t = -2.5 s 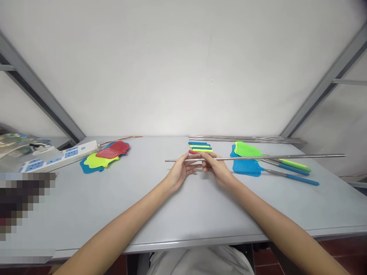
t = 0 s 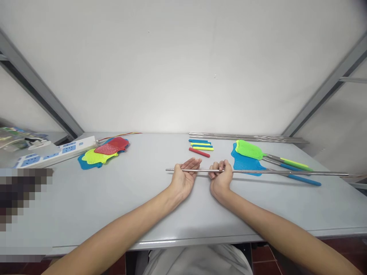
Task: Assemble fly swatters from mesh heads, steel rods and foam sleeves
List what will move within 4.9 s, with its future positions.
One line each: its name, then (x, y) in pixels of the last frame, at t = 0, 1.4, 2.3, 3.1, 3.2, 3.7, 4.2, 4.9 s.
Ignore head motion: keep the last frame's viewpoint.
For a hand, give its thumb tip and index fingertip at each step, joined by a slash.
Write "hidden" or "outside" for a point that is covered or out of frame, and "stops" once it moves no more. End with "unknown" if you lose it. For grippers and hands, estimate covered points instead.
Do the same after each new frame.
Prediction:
steel rod: (255, 172) (235, 158) (233, 159) (242, 167) (244, 167) (238, 169) (230, 160) (237, 150)
left hand: (187, 166)/(193, 159) (191, 159)/(204, 159) (190, 157)/(206, 159) (195, 160)/(210, 163) (195, 162)/(211, 165) (199, 164)/(212, 165) (198, 163)/(212, 166) (203, 165)/(209, 175)
right hand: (226, 159)/(222, 170) (218, 150)/(212, 155) (218, 150)/(212, 156) (224, 157)/(221, 167) (225, 158)/(221, 167) (223, 160)/(220, 170) (220, 150)/(216, 161) (231, 139)/(225, 147)

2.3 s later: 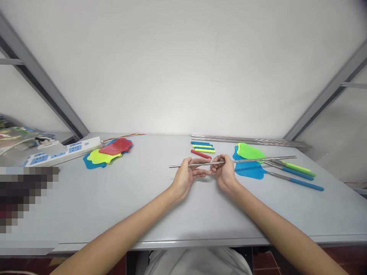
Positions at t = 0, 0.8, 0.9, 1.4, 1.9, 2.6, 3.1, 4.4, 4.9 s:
steel rod: (235, 161) (244, 170) (247, 170) (241, 172) (232, 163) (240, 153) (250, 150) (233, 162) (233, 161)
left hand: (193, 159)/(209, 161) (198, 162)/(213, 166) (198, 163)/(214, 167) (201, 166)/(214, 167) (201, 165)/(214, 168) (206, 166)/(212, 177) (211, 171)/(217, 180) (190, 180)/(200, 175) (192, 180)/(199, 181)
right hand: (221, 152)/(214, 158) (227, 160)/(223, 169) (227, 160)/(224, 170) (225, 162)/(222, 173) (223, 152)/(218, 163) (233, 142)/(228, 149) (246, 140)/(238, 143) (236, 150)/(230, 148) (235, 149)/(229, 148)

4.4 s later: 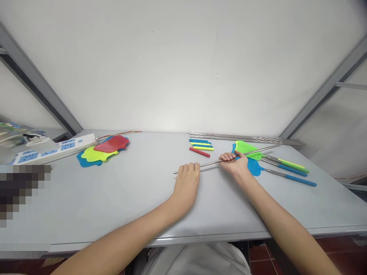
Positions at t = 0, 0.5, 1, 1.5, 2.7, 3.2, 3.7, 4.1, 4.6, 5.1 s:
left hand: (189, 178)/(198, 173) (190, 178)/(197, 179) (190, 179)/(196, 179) (197, 173)/(199, 177) (201, 162)/(188, 168) (199, 163)/(187, 163) (198, 164)/(189, 165) (199, 165)/(191, 166) (200, 163)/(188, 169) (199, 161)/(184, 171)
right hand: (234, 147)/(228, 145) (233, 146)/(227, 145) (229, 149)/(224, 151) (231, 146)/(225, 148) (234, 147)/(228, 145) (232, 152)/(226, 149) (232, 152)/(227, 150) (233, 151)/(227, 148) (231, 149)/(225, 147) (229, 149)/(224, 147)

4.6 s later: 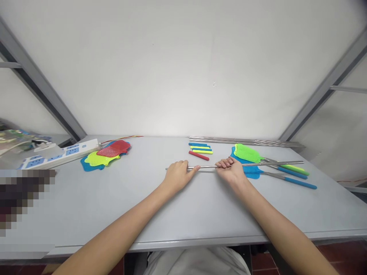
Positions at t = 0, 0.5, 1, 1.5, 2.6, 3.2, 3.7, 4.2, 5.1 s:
steel rod: (235, 166) (235, 165) (235, 165) (235, 164) (235, 168) (244, 166) (245, 165) (243, 164) (239, 163)

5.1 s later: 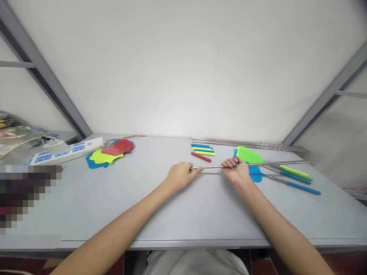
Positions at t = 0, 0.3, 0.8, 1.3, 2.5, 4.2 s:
steel rod: (242, 165) (238, 166) (238, 168) (238, 170) (244, 161) (242, 158)
left hand: (203, 168)/(190, 177) (203, 169)/(190, 178) (201, 172)/(194, 177) (201, 171)/(193, 176) (195, 162)/(192, 170) (197, 160)/(197, 160)

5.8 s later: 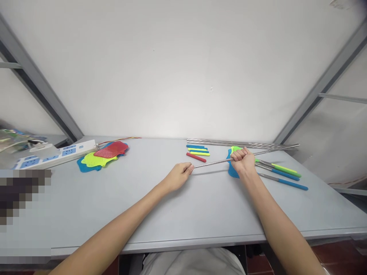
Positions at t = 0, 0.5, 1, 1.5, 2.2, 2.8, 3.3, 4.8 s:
steel rod: (243, 157) (241, 158) (244, 156) (242, 157) (242, 157) (238, 158) (236, 155) (182, 161)
left hand: (193, 166)/(186, 174) (194, 164)/(186, 173) (197, 167)/(189, 177) (196, 168)/(190, 179) (197, 169)/(195, 178) (199, 172)/(199, 175) (195, 166)/(197, 168) (165, 150)/(167, 158)
right hand: (245, 145)/(239, 142) (244, 145)/(238, 143) (244, 144)/(239, 150) (239, 146)/(234, 153) (237, 146)/(231, 147) unknown

